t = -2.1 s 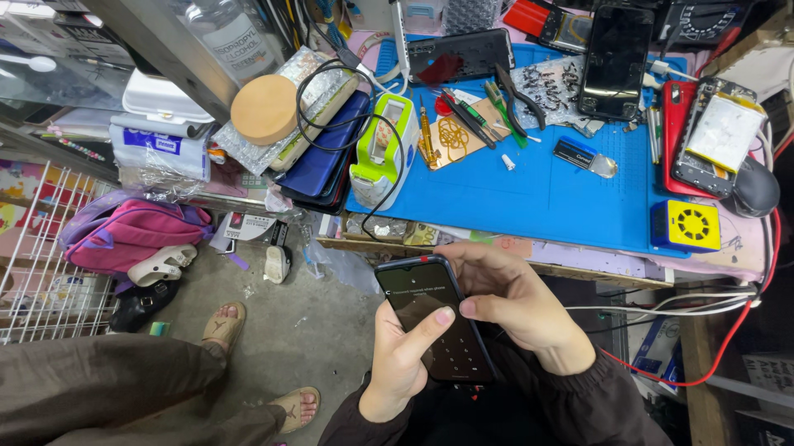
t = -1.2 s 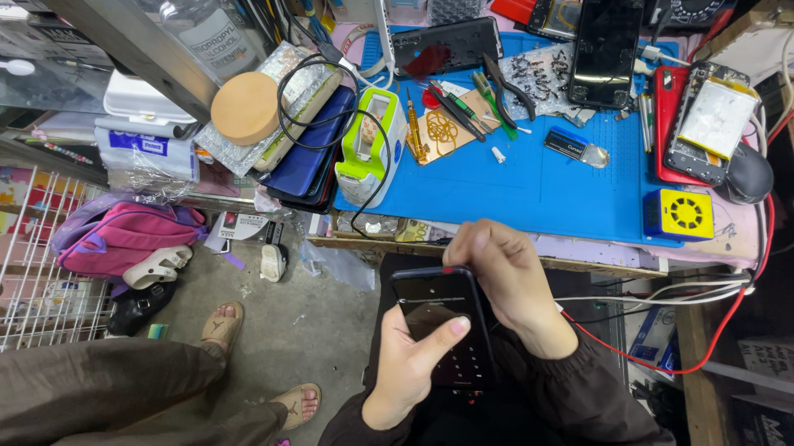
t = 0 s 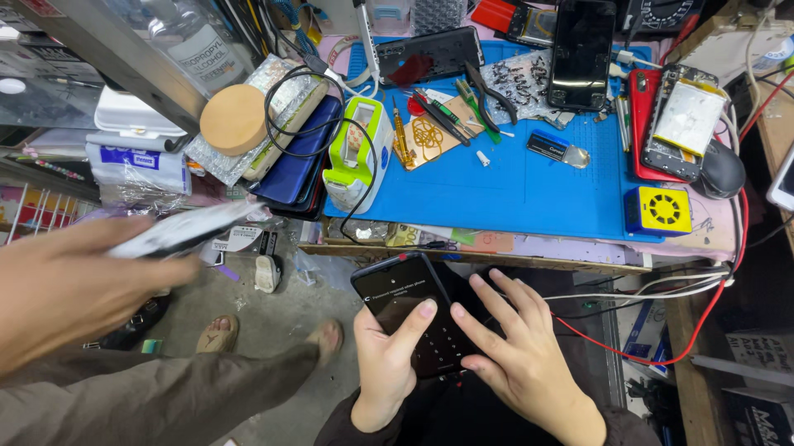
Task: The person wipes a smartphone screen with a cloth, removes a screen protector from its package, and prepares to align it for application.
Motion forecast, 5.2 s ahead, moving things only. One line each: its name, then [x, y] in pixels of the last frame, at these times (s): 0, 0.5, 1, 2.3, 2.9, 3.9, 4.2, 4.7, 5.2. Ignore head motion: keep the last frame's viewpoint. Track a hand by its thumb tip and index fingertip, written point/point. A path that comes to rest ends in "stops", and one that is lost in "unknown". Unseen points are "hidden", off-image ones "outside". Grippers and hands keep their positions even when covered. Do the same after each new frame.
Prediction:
black smartphone with lit screen: [413, 315] [432, 318] [455, 321] [483, 326] [474, 310] [472, 319] [469, 323] [473, 337] [476, 337]
left hand: [429, 305]/[424, 292] [451, 311]/[444, 296] [475, 314]/[471, 301] [495, 322]/[494, 297] [487, 305]/[484, 294] [483, 315]/[479, 304] [485, 323]/[486, 315] [491, 338]/[491, 329] [496, 343]/[496, 330]
right hand: [454, 359]/[452, 301] [470, 359]/[472, 304] [484, 362]/[493, 300] [517, 309]/[510, 238] [525, 350]/[528, 342] [535, 367]/[532, 351] [528, 362]/[535, 352] [531, 371]/[537, 360] [532, 364]/[544, 358]

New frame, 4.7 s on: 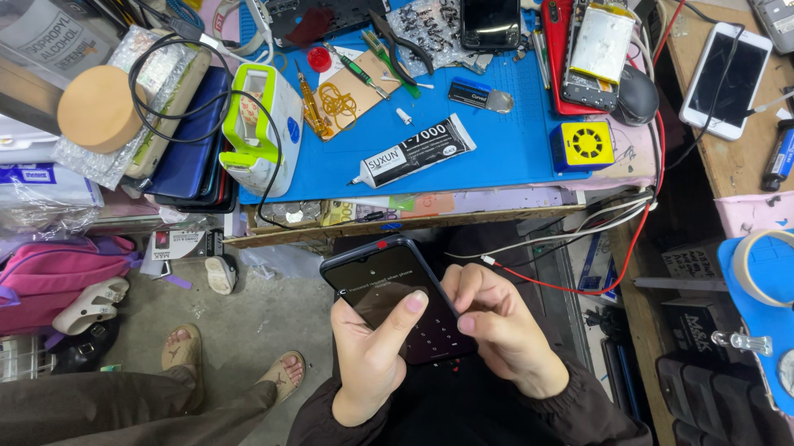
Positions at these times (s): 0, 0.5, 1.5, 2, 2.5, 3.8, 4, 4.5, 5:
black smartphone with lit screen: [399, 301] [403, 300] [417, 294] [414, 283] [376, 254] [388, 241] [395, 240] [380, 233] [407, 217]
left hand: [417, 299]/[416, 290] [423, 303]/[422, 289] [436, 290]/[433, 277] [432, 278]/[427, 266] [374, 245]/[371, 235] [384, 246]/[417, 206] [388, 234]/[418, 204] [422, 266]/[398, 196] [439, 294]/[429, 191]
right hand: [460, 324]/[467, 312] [461, 317]/[473, 308] [458, 288]/[468, 277] [458, 281]/[465, 271] [487, 308]/[483, 289] [473, 274]/[471, 265] [477, 261]/[472, 257] [476, 300]/[479, 259] [471, 299]/[464, 278]

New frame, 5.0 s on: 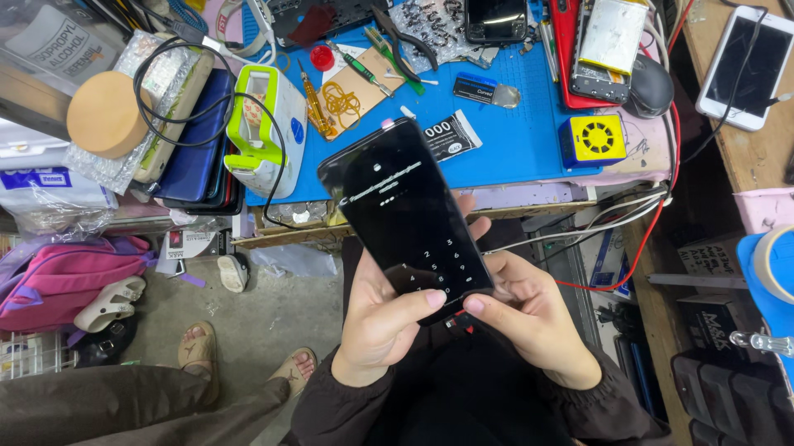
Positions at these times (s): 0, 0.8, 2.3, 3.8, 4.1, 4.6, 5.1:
black smartphone with lit screen: [407, 221] [415, 210] [400, 230] [342, 257] [332, 261] [401, 212] [449, 193]
small white glue cap: [407, 111] [407, 111] [407, 111] [407, 111] [437, 103] [494, 86] hidden
left hand: [439, 300]/[428, 195] [454, 276]/[427, 194] [424, 300]/[428, 215] [374, 301]/[345, 225] [362, 307]/[338, 236] [423, 253]/[409, 202] [473, 226]/[449, 179]
right hand: [474, 303]/[467, 281] [441, 320]/[460, 256] [569, 258]/[549, 262] [411, 113]/[419, 94] [399, 87]/[405, 82] [495, 95]/[500, 82] [492, 149]/[474, 138]

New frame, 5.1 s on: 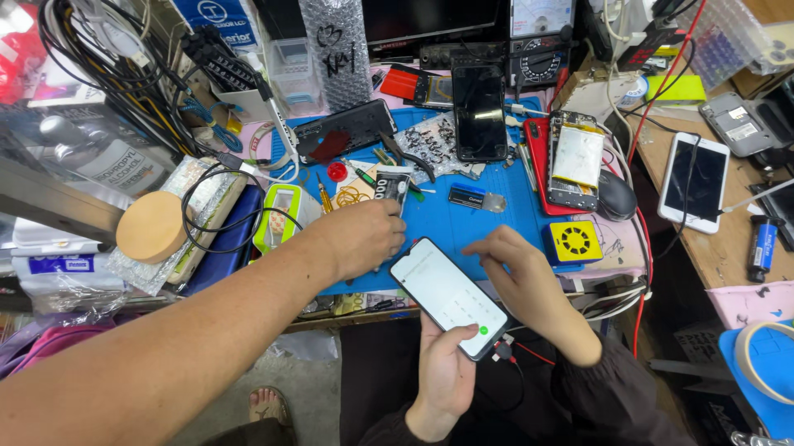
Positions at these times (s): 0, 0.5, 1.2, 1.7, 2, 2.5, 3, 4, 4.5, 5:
black smartphone with lit screen: [448, 299] [467, 280] [442, 252] [418, 249] [417, 252] [408, 271] stops
T-7000 glue tube: [390, 192] [390, 192] [370, 192] [328, 229] [345, 252] [354, 290] [357, 305] [345, 310] [358, 310] [351, 286]
small white glue cap: hidden hidden hidden hidden hidden [456, 334] [443, 354] [438, 351] [427, 342] hidden
left hand: [471, 329]/[447, 283] [504, 325]/[478, 284] [389, 209]/[351, 165] [316, 228]/[331, 205] [325, 249]/[341, 232] [351, 271]/[353, 260] [353, 285]/[347, 271] [343, 291]/[334, 282] [358, 297]/[338, 277] [353, 296]/[339, 253]
right hand: [485, 261]/[469, 251] [458, 319]/[477, 250] [446, 283]/[440, 223] [432, 280]/[403, 225] [433, 281]/[401, 223] [468, 338]/[461, 322] [457, 354]/[450, 337] [445, 353]/[454, 342] [433, 341]/[445, 334] [404, 350]/[412, 261]

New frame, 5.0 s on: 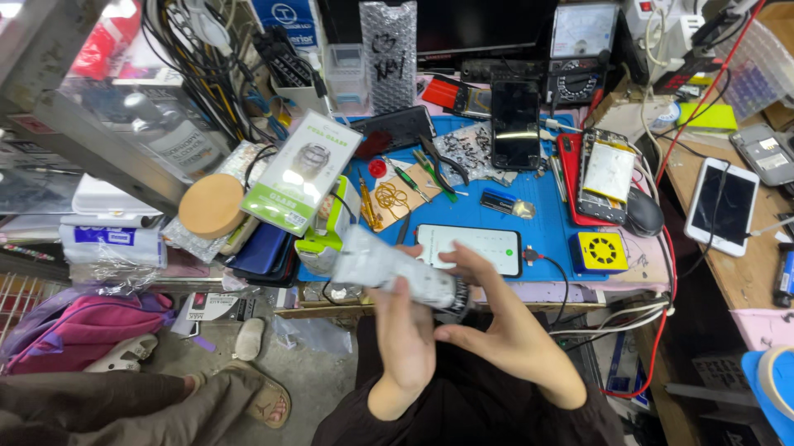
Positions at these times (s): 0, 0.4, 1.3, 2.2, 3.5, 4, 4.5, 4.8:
T-7000 glue tube: [399, 273] [461, 175] [447, 140] stops
green and white screen protector package: [301, 171] [307, 154] [384, 268] [415, 320] [415, 287] [374, 123] [380, 134] [380, 134]
white protective sleeve: hidden hidden hidden [424, 308] [478, 254] [520, 243] [452, 301] [432, 287]
left hand: [403, 281]/[387, 242] [346, 198]/[302, 156] [385, 289]/[381, 245] [410, 326]/[404, 293] [406, 279]/[397, 265] [407, 107]/[354, 85] [391, 265]/[393, 260] [364, 298]/[364, 285]
right hand: [444, 337]/[459, 254] [477, 203]/[483, 160] [396, 287]/[402, 221] [439, 329]/[431, 305] [512, 262]/[510, 255] [562, 234]/[554, 223] [506, 237]/[481, 227] [489, 292]/[496, 218]

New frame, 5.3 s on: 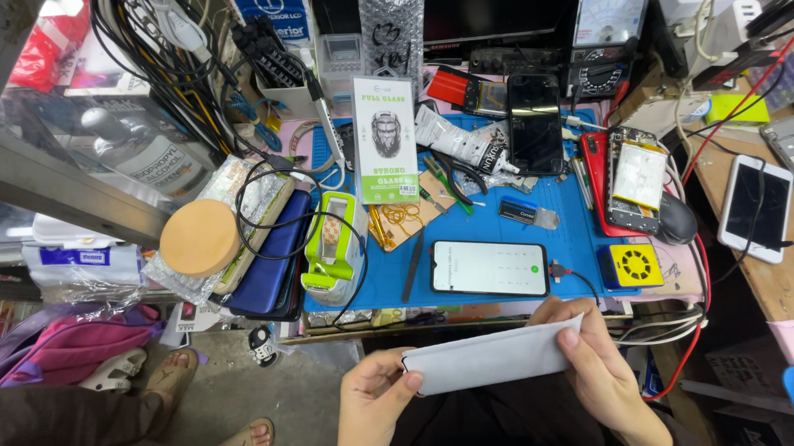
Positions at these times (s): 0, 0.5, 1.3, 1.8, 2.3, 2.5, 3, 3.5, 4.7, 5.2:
white protective sleeve: [491, 356] [449, 363] [574, 113] stops
glass screen protector: [407, 365] [362, 391] [373, 382] [366, 400] [358, 409] [356, 408] [364, 383] [387, 385] [356, 396] [500, 297]
printed screen protector backing film: hidden hidden hidden [366, 399] [359, 407] [357, 407] [366, 382] [394, 384] [518, 416] [547, 419]
left hand: [415, 380]/[408, 369] [369, 399]/[366, 398] [364, 419]/[376, 386] [369, 380]/[400, 388] [378, 383]/[401, 390] [378, 382]/[399, 390] [378, 403]/[397, 366] [477, 443]/[426, 316] [319, 432]/[317, 392] [456, 360]/[465, 280]
right hand: [567, 334]/[554, 329] [517, 325]/[507, 328] [514, 247]/[499, 211] [440, 255]/[432, 257] [435, 259]/[443, 257] [462, 263]/[464, 260] [705, 244]/[673, 228] [633, 295]/[635, 278] [557, 429]/[571, 419] [529, 372]/[534, 288]

